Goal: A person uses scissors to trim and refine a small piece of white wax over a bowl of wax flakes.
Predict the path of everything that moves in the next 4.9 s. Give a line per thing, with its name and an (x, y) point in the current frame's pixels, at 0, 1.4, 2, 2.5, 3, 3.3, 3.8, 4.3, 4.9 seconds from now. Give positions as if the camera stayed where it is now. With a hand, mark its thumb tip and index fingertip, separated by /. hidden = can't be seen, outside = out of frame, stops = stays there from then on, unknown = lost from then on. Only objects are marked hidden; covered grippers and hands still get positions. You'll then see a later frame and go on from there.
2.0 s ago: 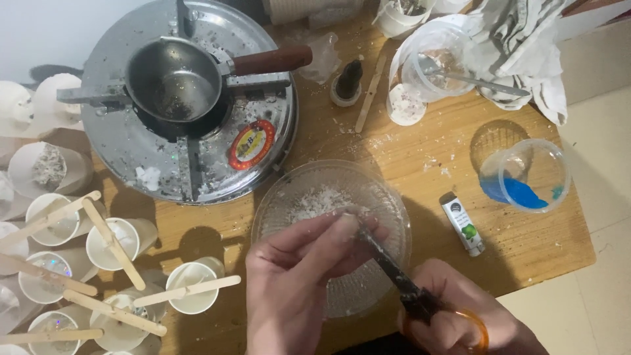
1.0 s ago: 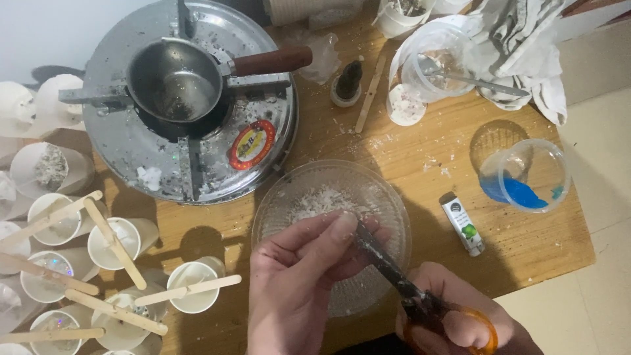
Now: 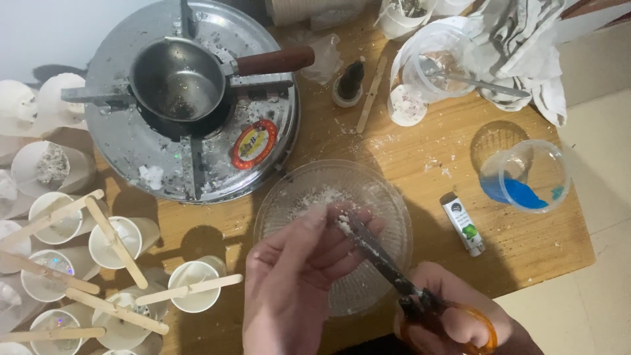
orange-handled scissors: (405, 288) (411, 306) (432, 270) (450, 266) (446, 253) (444, 250) (440, 251) (445, 258) (444, 257)
small white wax fragment: (343, 221) (319, 210) (343, 230) (349, 253) (349, 239) (349, 236) (345, 242) (345, 248) (343, 249)
left hand: (317, 213)/(345, 213) (291, 206)/(325, 202) (317, 227)/(348, 213) (334, 230)/(366, 243) (332, 217)/(365, 227) (333, 214)/(364, 228) (336, 216)/(364, 233) (339, 234)/(355, 243) (341, 237)/(357, 240)
right hand: (428, 328)/(439, 340) (385, 348)/(421, 340) (433, 290)/(484, 294) (464, 319)/(526, 281) (455, 295)/(523, 269) (456, 290)/(525, 264) (452, 282)/(522, 255) (459, 301)/(513, 258) (458, 302)/(518, 255)

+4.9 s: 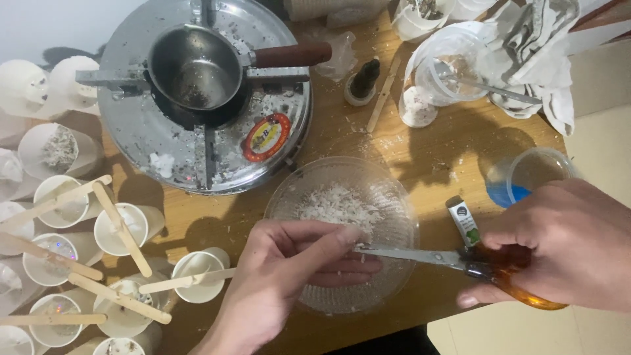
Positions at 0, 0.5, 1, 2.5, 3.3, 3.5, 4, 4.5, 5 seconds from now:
orange-handled scissors: (452, 259) (449, 258) (445, 258) (391, 297) (396, 309) (411, 277) (402, 300) (408, 282) (426, 282)
left hand: (359, 234)/(372, 237) (355, 236)/(367, 238) (354, 236)/(365, 243) (249, 235)/(366, 225) outside/(358, 262) (337, 295)/(337, 244) (331, 252)/(290, 302) (298, 278)/(335, 274) (380, 280)/(367, 239)
right hand: (465, 305)/(527, 261) (463, 303)/(523, 263) (460, 299)/(517, 266) (361, 321)/(421, 328) (375, 341)/(439, 343) (389, 315)/(433, 316) (380, 337)/(452, 329) (388, 318)/(451, 315) (433, 338)/(460, 335)

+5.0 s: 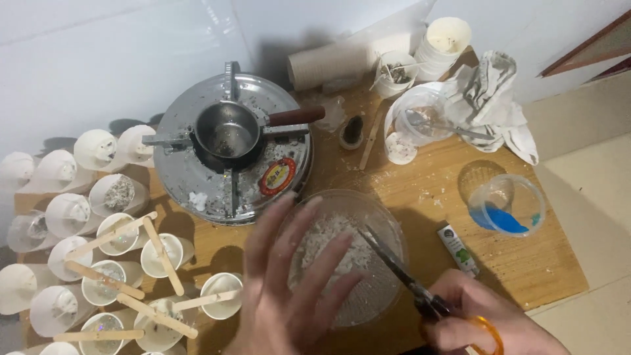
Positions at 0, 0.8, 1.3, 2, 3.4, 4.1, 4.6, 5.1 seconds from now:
orange-handled scissors: (415, 289) (411, 288) (418, 290) (402, 300) (410, 289) (383, 323) (396, 304) (387, 319)
left hand: (364, 269)/(348, 233) (341, 259)/(362, 243) (342, 268)/(336, 234) (353, 295)/(367, 276) (383, 348)/(370, 254) (257, 275)/(347, 246) (223, 279)/(327, 249) (243, 282)/(322, 253)
right hand: (424, 337)/(448, 334) (413, 334)/(471, 316) (447, 331)/(470, 352) (442, 330)/outside (414, 304)/(437, 338) (397, 353)/(416, 351) (382, 350)/(418, 337) outside/(403, 339)

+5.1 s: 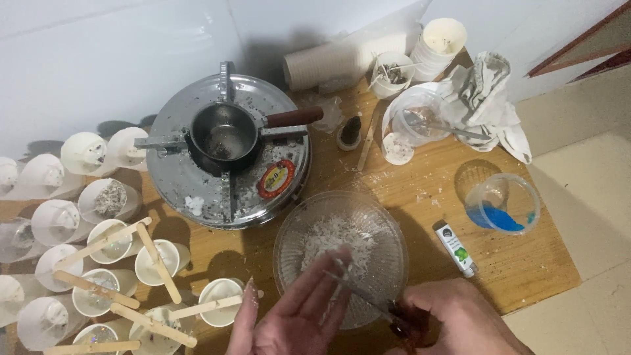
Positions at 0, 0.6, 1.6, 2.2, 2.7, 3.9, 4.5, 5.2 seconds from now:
orange-handled scissors: (390, 317) (395, 279) (439, 279) (427, 251) (467, 219) (431, 230) (422, 249) (427, 247)
left hand: (249, 285)/(329, 253) (348, 317)/(350, 304) (349, 275)/(345, 238) (371, 278)/(360, 249) (380, 274)/(352, 234) (389, 290)/(394, 327) (338, 279)/(314, 273) (344, 281)/(326, 280)
right hand: (385, 353)/(408, 336) (396, 314)/(433, 293) (435, 327)/(485, 311) (411, 283)/(451, 279) (450, 278)/(457, 299) (446, 233)/(426, 226) (405, 288)/(428, 271) (405, 269)/(437, 257)

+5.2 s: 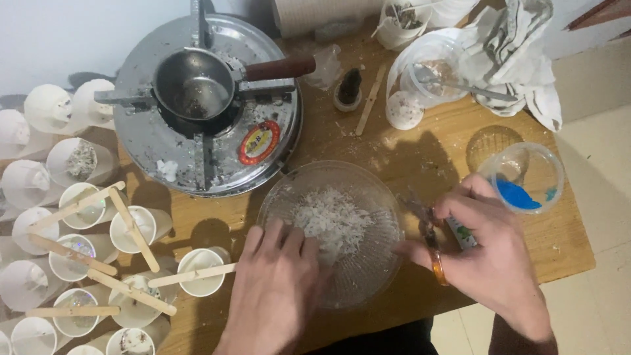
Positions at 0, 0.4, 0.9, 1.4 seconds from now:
orange-handled scissors: (427, 227) (427, 222) (439, 253) (421, 257)
larger white wax chunk: (332, 263) (337, 261) (338, 249) (336, 238)
left hand: (331, 258)/(311, 257) (318, 261)/(325, 258) (332, 264)/(334, 236) (357, 247)/(336, 228)
right hand: (399, 250)/(438, 239) (396, 248)/(439, 237) (423, 291)/(461, 270) (403, 293)/(443, 278)

